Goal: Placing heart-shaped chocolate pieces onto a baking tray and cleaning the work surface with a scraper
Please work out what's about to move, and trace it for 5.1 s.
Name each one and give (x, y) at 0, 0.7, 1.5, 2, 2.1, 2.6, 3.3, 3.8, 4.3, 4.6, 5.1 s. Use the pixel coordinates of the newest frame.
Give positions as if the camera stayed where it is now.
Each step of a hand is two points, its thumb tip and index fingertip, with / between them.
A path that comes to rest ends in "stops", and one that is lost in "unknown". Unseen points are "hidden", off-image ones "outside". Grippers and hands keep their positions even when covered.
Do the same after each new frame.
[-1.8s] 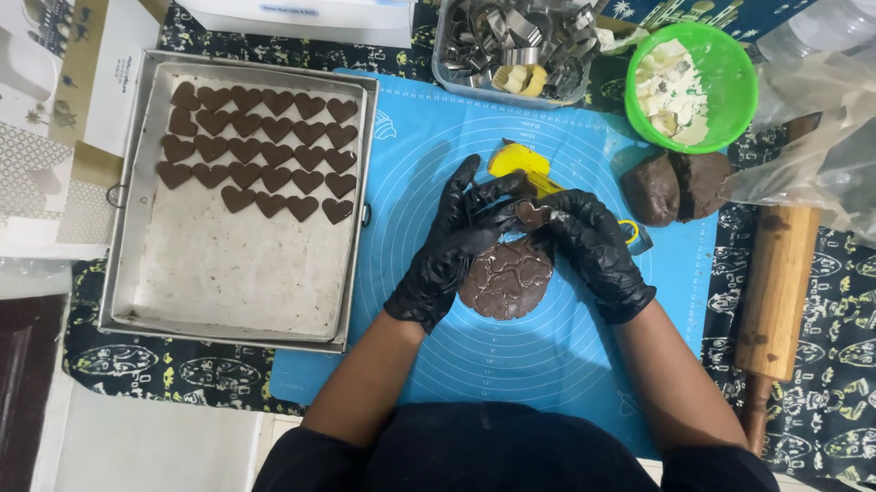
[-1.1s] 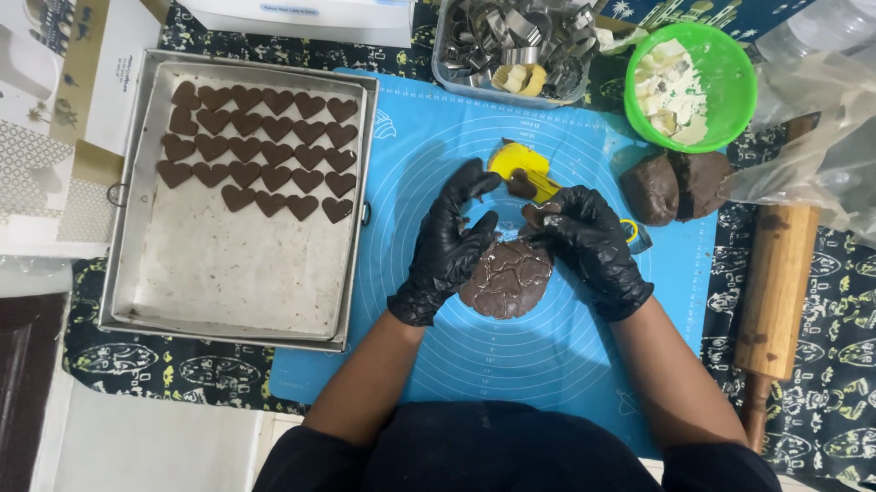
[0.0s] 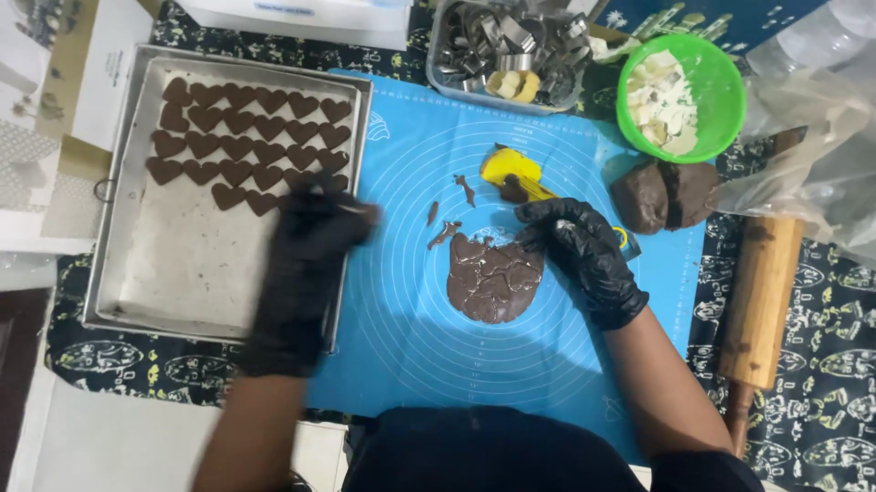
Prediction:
chocolate dough heart: (367, 215) (190, 197) stops
chocolate dough heart: (512, 189) (512, 189) (512, 189) (512, 189) (512, 189) (512, 189) (494, 200) (296, 205) (160, 193) (160, 192) (167, 200)
left hand: (371, 221)/(340, 174) (182, 190)/(148, 169) (185, 194)/(159, 167) (163, 201)/(126, 159) (172, 195)/(140, 159) (463, 246)/(446, 199) (493, 205)/(477, 185) (294, 214)/(268, 192) (168, 198)/(150, 195) (159, 195)/(132, 185) (129, 201)/(134, 194)
right hand: (556, 221)/(531, 210) (551, 225)/(529, 214) (553, 225)/(530, 214) (558, 223)/(535, 215) (571, 212)/(554, 208) (555, 222)/(570, 195) (537, 230)/(544, 205) (549, 212)/(560, 182) (556, 212)/(559, 180) (553, 212)/(557, 181) (549, 215)/(553, 186)

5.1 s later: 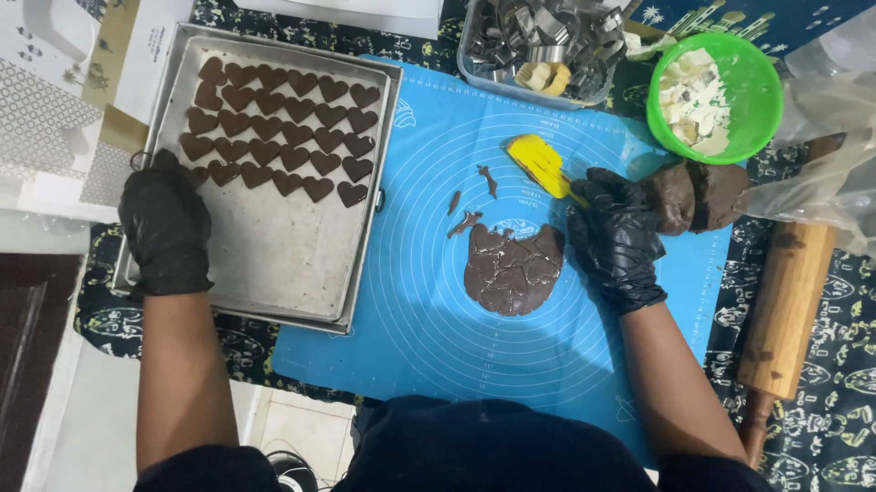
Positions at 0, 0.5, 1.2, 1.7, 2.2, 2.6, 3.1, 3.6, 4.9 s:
yellow plastic spatula: (552, 176) (549, 176) (553, 179) (601, 167) (590, 201) (596, 233) (574, 221) (571, 236) (576, 243)
chocolate dough heart: hidden hidden hidden hidden hidden hidden (546, 237) (546, 237) (542, 211)
left hand: (159, 173)/(164, 167) (189, 191)/(186, 196) (219, 181)/(214, 167) (491, 264)/(489, 239) (483, 245)/(480, 207) (538, 222)/(543, 185) (544, 226)/(530, 181) (529, 215)/(518, 179) (522, 224)/(516, 177)
right hand: (568, 211)/(573, 182) (574, 211)/(575, 186) (568, 220)/(579, 184) (615, 213)/(625, 179) (617, 244)/(628, 216) (607, 277)/(623, 249) (593, 260)/(604, 240) (593, 281)/(607, 255) (593, 281)/(601, 266)

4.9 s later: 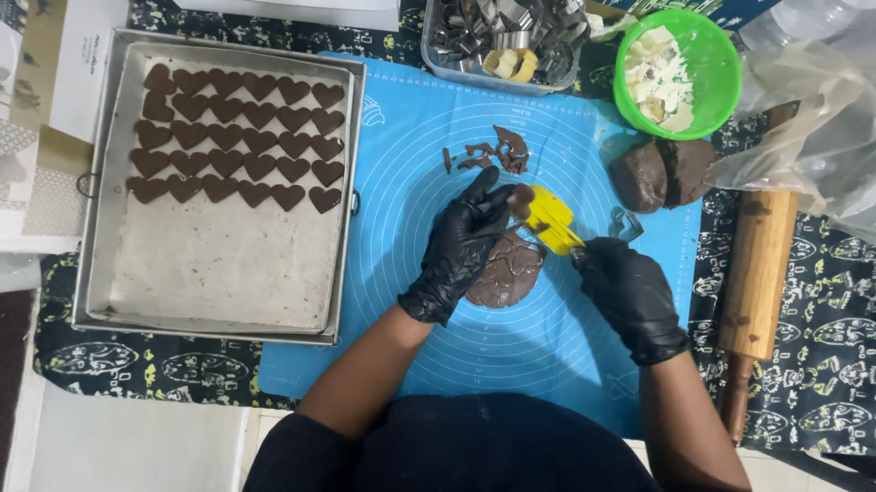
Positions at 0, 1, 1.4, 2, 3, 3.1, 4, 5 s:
yellow plastic spatula: (556, 228) (557, 197) (551, 191) (552, 187) (553, 189) (553, 189) (552, 177) (570, 178)
chocolate dough heart: (520, 200) (485, 195) (476, 189) (317, 229) stops
left hand: (501, 215)/(491, 167) (488, 199)/(469, 154) (471, 198)/(446, 153) (322, 226)/(290, 213) (332, 236)/(315, 237) (330, 237)/(312, 237) (452, 244)/(434, 199) (504, 195)/(460, 144)
right hand: (576, 264)/(582, 248) (574, 239)/(587, 221) (567, 224)/(574, 212) (567, 211)/(564, 223) (567, 216)/(573, 217) (569, 216)/(576, 216) (569, 215)/(572, 194) (585, 225)/(589, 201)

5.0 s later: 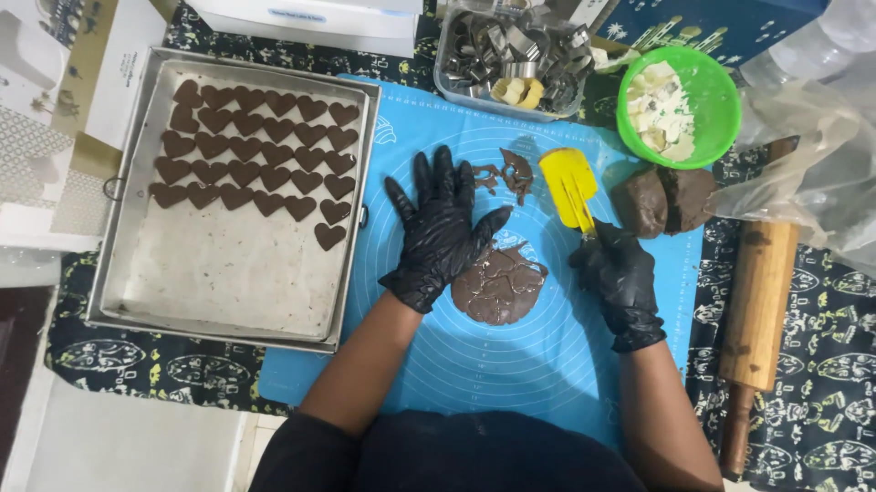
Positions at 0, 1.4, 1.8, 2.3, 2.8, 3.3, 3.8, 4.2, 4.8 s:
yellow plastic spatula: (574, 200) (572, 196) (569, 195) (582, 190) (572, 196) (571, 198) (555, 228) (549, 239) (544, 258)
chocolate dough scraps: (508, 174) (507, 178) (502, 178) (494, 166) (469, 161) (502, 170) (502, 177) stops
left hand: (508, 213)/(467, 163) (484, 182)/(494, 154) (489, 205)/(503, 150) (500, 174)/(503, 155) (464, 152)/(489, 142) (489, 172)/(493, 163) (495, 195)/(492, 160) (483, 190)/(484, 160) (500, 194)/(490, 161)
right hand: (586, 246)/(591, 223) (576, 236)/(575, 221) (576, 236)/(575, 222) (586, 232)/(594, 216) (584, 228)/(591, 213) (577, 233)/(587, 221) (584, 263)/(587, 245) (577, 270)/(581, 253) (568, 284)/(575, 268)

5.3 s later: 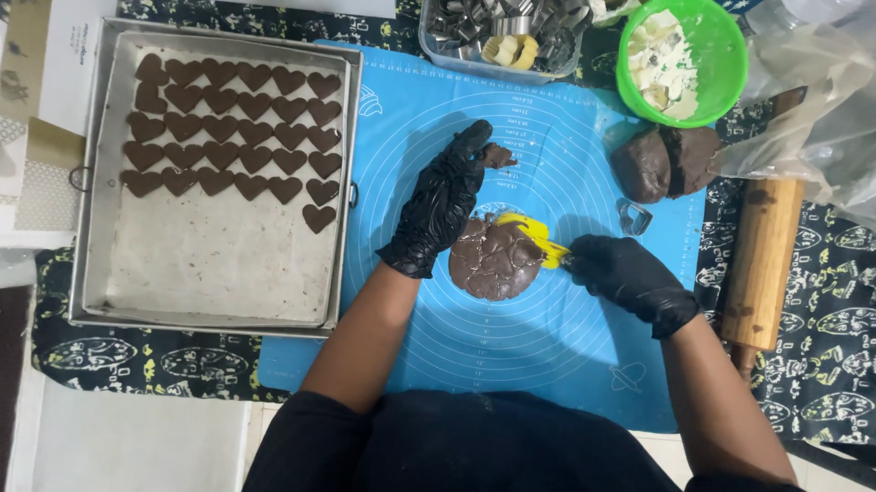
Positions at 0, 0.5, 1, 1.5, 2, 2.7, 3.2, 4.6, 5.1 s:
yellow plastic spatula: (542, 246) (543, 244) (545, 230) (540, 218) (548, 216) (551, 213) (551, 213) (544, 204) (539, 198)
chocolate dough heart: (502, 236) (502, 235) (505, 212) (506, 198) (472, 200) (280, 222) (281, 226) (287, 213) (287, 213)
chocolate dough heart: (524, 253) (527, 249) (529, 230) (521, 217) (531, 214) (535, 213) (535, 213) (524, 202) (512, 198)
left hand: (494, 168)/(486, 133) (482, 166)/(485, 129) (498, 173)/(494, 143) (509, 187)/(506, 171) (464, 207)/(446, 158) (284, 243)/(264, 234) (291, 219)/(265, 219) (497, 220)/(515, 202) (505, 210)/(494, 178)
right hand: (564, 266)/(562, 250) (579, 265)/(563, 254) (584, 267)/(566, 245) (557, 254)/(556, 238) (574, 244)/(565, 242) (579, 240)/(574, 234) (575, 238)/(567, 247) (566, 243)/(554, 235) (557, 238)/(558, 231)

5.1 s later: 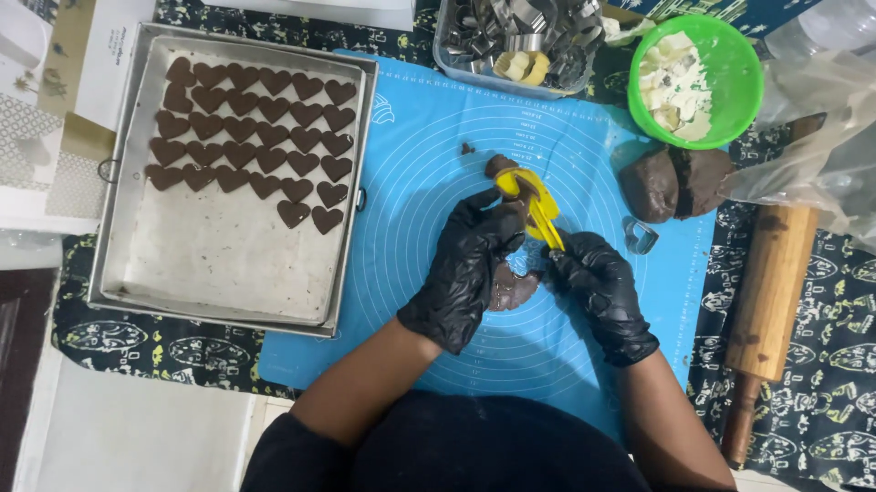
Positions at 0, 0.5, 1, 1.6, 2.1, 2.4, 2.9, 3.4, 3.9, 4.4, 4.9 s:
yellow plastic spatula: (539, 213) (558, 207) stops
chocolate dough heart: (513, 212) (475, 215) (259, 229) (254, 226) (258, 226) (258, 225) (258, 223) (258, 221) (263, 216) stops
left hand: (505, 223)/(497, 191) (475, 222)/(463, 183) (271, 224)/(256, 189) (238, 219)/(206, 197) (266, 225)/(243, 222) (261, 216)/(239, 209) (250, 241)/(234, 216) (243, 231)/(226, 216) (271, 211)/(250, 220) (261, 212)/(247, 210) (267, 214)/(254, 214)
right hand: (555, 254)/(557, 247) (569, 246)/(563, 239) (573, 243)/(569, 237) (570, 243)/(566, 237) stops

